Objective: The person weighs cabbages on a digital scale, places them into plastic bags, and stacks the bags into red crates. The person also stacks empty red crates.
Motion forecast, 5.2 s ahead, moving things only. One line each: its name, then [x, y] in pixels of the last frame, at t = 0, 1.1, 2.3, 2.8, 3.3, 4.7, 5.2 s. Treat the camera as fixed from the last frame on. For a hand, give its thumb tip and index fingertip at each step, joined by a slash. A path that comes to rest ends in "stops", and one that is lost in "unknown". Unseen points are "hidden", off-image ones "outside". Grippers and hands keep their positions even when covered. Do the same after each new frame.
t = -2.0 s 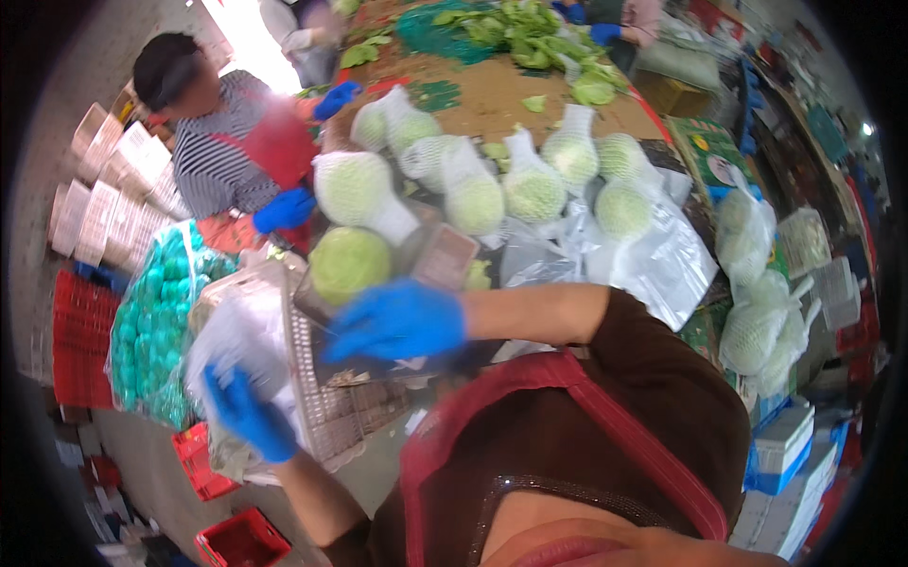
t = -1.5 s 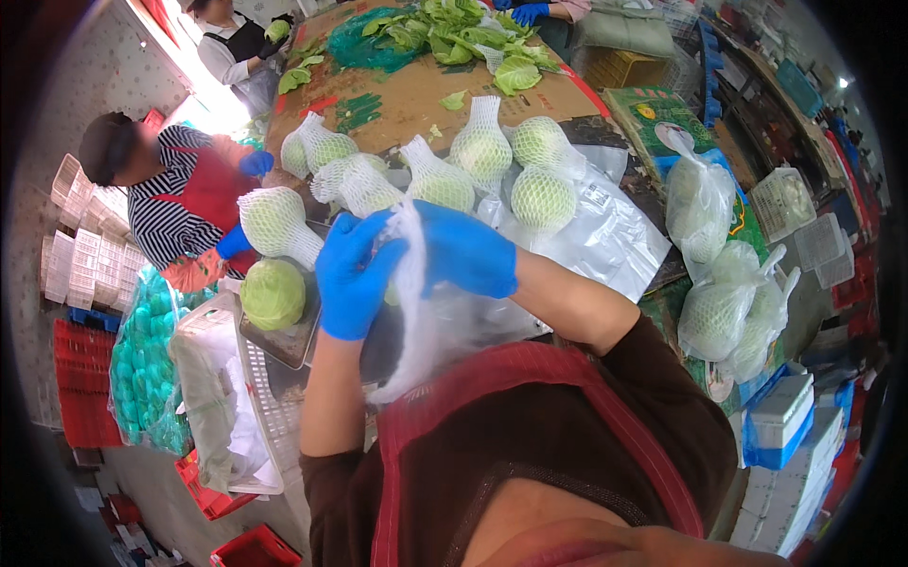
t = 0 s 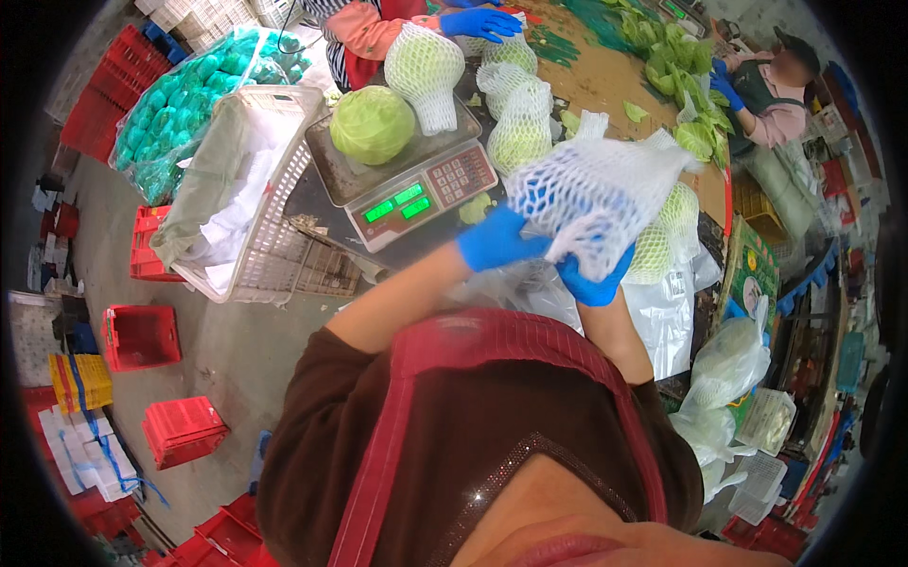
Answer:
white foam net sleeve: [596, 198] [384, 127] [347, 118] stops
green cabbage: [372, 125] [384, 139] [348, 130] stops
translucent plastic bag: [522, 293] [522, 293] [522, 293] [522, 247] [545, 175] [502, 220] [503, 225]
left hand: [564, 232]/[567, 182] [344, 106]/[362, 104] [327, 126]/[310, 111] [390, 185]/[387, 164] [516, 219]/[513, 215] [443, 240]/[446, 238] [453, 254]/[443, 255]
right hand: [608, 230]/[580, 186] [411, 90]/[402, 103] [476, 125]/[482, 108] [558, 219]/[559, 216] [617, 144]/[628, 130] [493, 258]/[485, 255] [491, 258]/[483, 261]

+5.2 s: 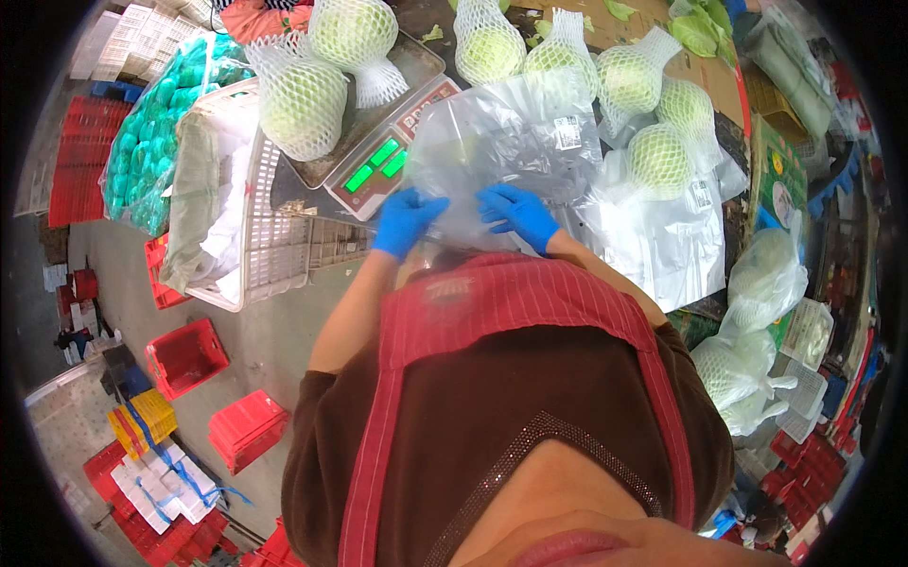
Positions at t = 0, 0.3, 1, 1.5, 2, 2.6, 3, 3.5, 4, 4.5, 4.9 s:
white foam net sleeve: [301, 96] [301, 96] [301, 96] [301, 96] [302, 109] [392, 162] [471, 191] [536, 202] [572, 230] [499, 170] [517, 201]
green cabbage: [304, 109] [304, 109] [304, 109] [304, 109] [299, 114] [391, 165] [469, 196] [544, 208] [595, 247] [501, 173] [524, 205]
cabbage in white foam net: [353, 31] [353, 31] [353, 31] [353, 31] [366, 45] [490, 131] [560, 202] [607, 219] [574, 182] [558, 165] [556, 216]
translucent plastic bag: [502, 153] [472, 170] [521, 232] [367, 67] [330, 75] [434, 136] [529, 196] [587, 203] [600, 251] [538, 167] [550, 210]
left hand: [445, 203]/[437, 205] [363, 187]/[360, 194] [497, 302]/[537, 287] [244, 218]/[285, 183] [257, 123]/[293, 114] [335, 166]/[345, 152] [349, 194]/[365, 189] [373, 150]/[425, 167] [543, 126]/[564, 142] [485, 94]/[478, 101] [519, 147]/[527, 141]
right hand: [489, 198]/[481, 201] [553, 168]/[549, 159] [590, 104]/[585, 97] outside [386, 12]/[379, 7] [549, 71]/[535, 89] [703, 218]/[710, 229] [643, 201]/[601, 165] [569, 120]/[536, 125] [556, 243]/[552, 226] [580, 147]/[558, 118]

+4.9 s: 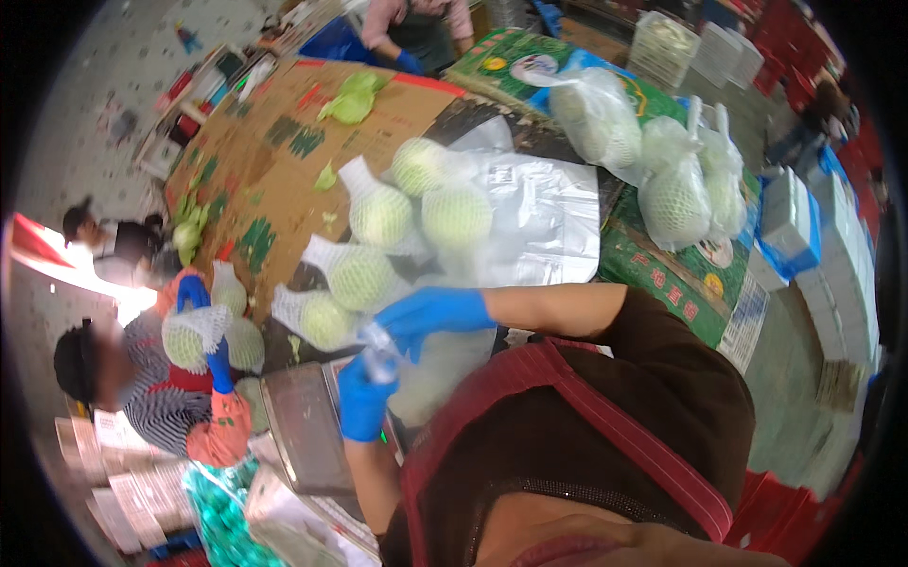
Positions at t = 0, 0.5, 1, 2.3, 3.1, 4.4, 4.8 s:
white foam net sleeve: [421, 390] [419, 384] [416, 360] hidden hidden hidden hidden
green cabbage: [421, 393] [420, 389] [419, 363] hidden hidden hidden hidden
cabbage in white foam net: [454, 354] [439, 336] [476, 324] hidden hidden hidden hidden
translucent plastic bag: [433, 376] [428, 358] [442, 346] [528, 115] stops
translucent plastic bag: [536, 223] [536, 223] [536, 223] [536, 223] [536, 223] [528, 253] [505, 229]
left hand: [389, 362]/[388, 352] [364, 377]/[371, 376] [341, 429]/[336, 418] [445, 403]/[443, 390] [447, 410]/[444, 398] [482, 311]/[482, 298] [439, 237]/[429, 215]
right hand: [396, 329]/[374, 329] [436, 325]/[424, 301] [430, 301]/[422, 297] [493, 141]/[483, 131] [449, 184]/[438, 184] [519, 213]/[523, 213] [513, 151]/[508, 157]

